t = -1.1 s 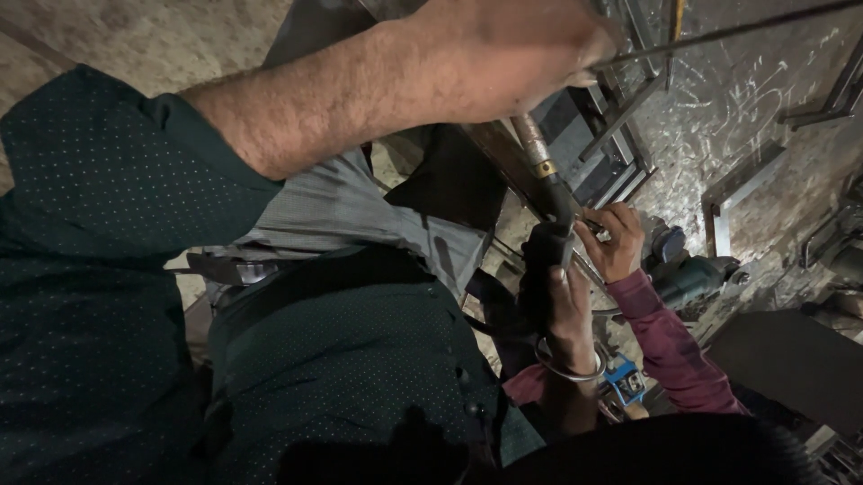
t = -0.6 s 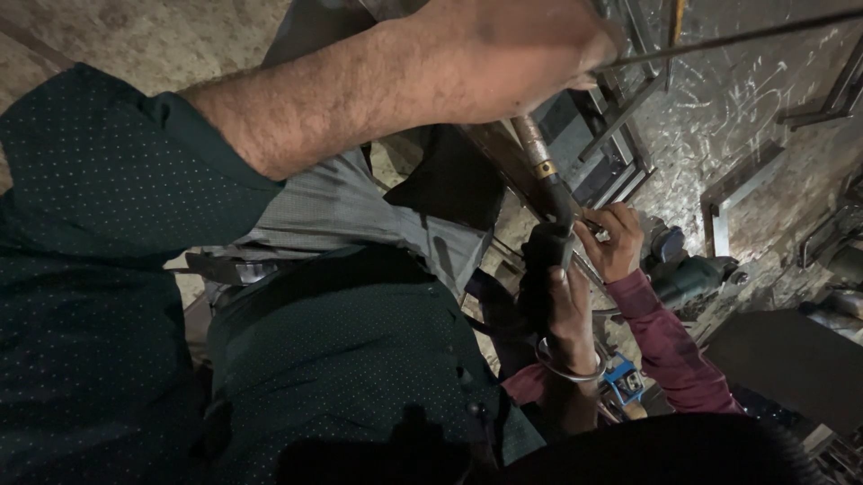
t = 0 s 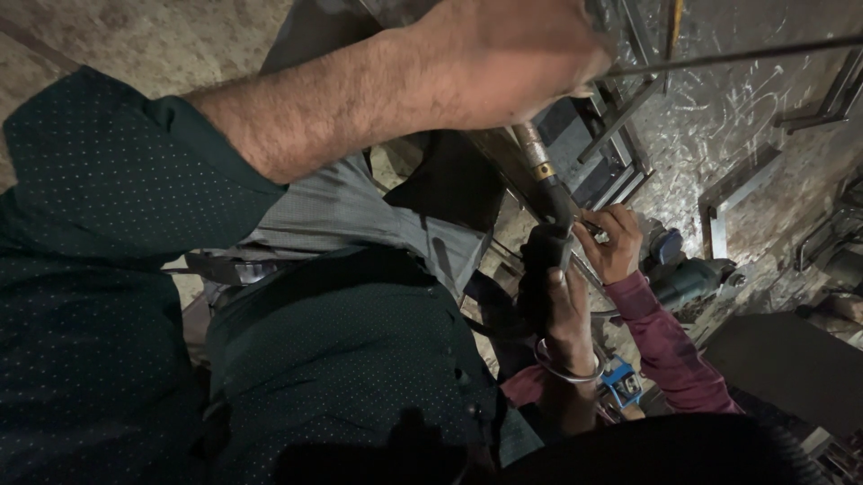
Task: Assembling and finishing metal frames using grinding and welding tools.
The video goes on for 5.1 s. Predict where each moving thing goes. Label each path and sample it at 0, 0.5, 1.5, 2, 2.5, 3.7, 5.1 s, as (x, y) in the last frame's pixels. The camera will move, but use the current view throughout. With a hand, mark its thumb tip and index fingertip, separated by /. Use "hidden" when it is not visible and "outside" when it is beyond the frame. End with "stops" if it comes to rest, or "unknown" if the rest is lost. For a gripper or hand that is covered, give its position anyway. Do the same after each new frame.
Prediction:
MIG welding torch: (557, 198) (557, 197) (553, 199) (549, 203) (531, 205) stops
thin metal rod: (724, 57) (721, 40) (701, 43) (655, 46) hidden hidden hidden
left hand: (562, 62)/(548, 66) (561, 74)/(539, 64) (557, 83)/(538, 77) (576, 90)/(588, 40) (529, 85)/(546, 38) (540, 63)/(538, 43) (540, 71)/(528, 44)
right hand: (576, 226)/(585, 217) (579, 225)/(588, 214) (575, 228)/(583, 218) (575, 224)/(585, 212) (570, 218)/(577, 205) stops

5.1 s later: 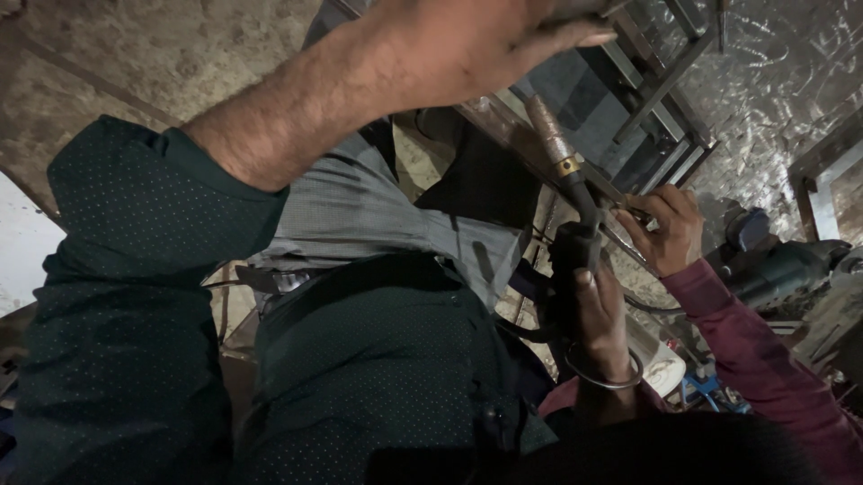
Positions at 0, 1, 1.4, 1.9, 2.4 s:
thin metal rod: hidden (746, 2) (754, 14) (755, 17) (754, 22)
left hand: (580, 44)/(567, 17) (588, 58)/(635, 28) (556, 23)/(618, 24) (557, 14)/(625, 42) (555, 62)/(623, 48)

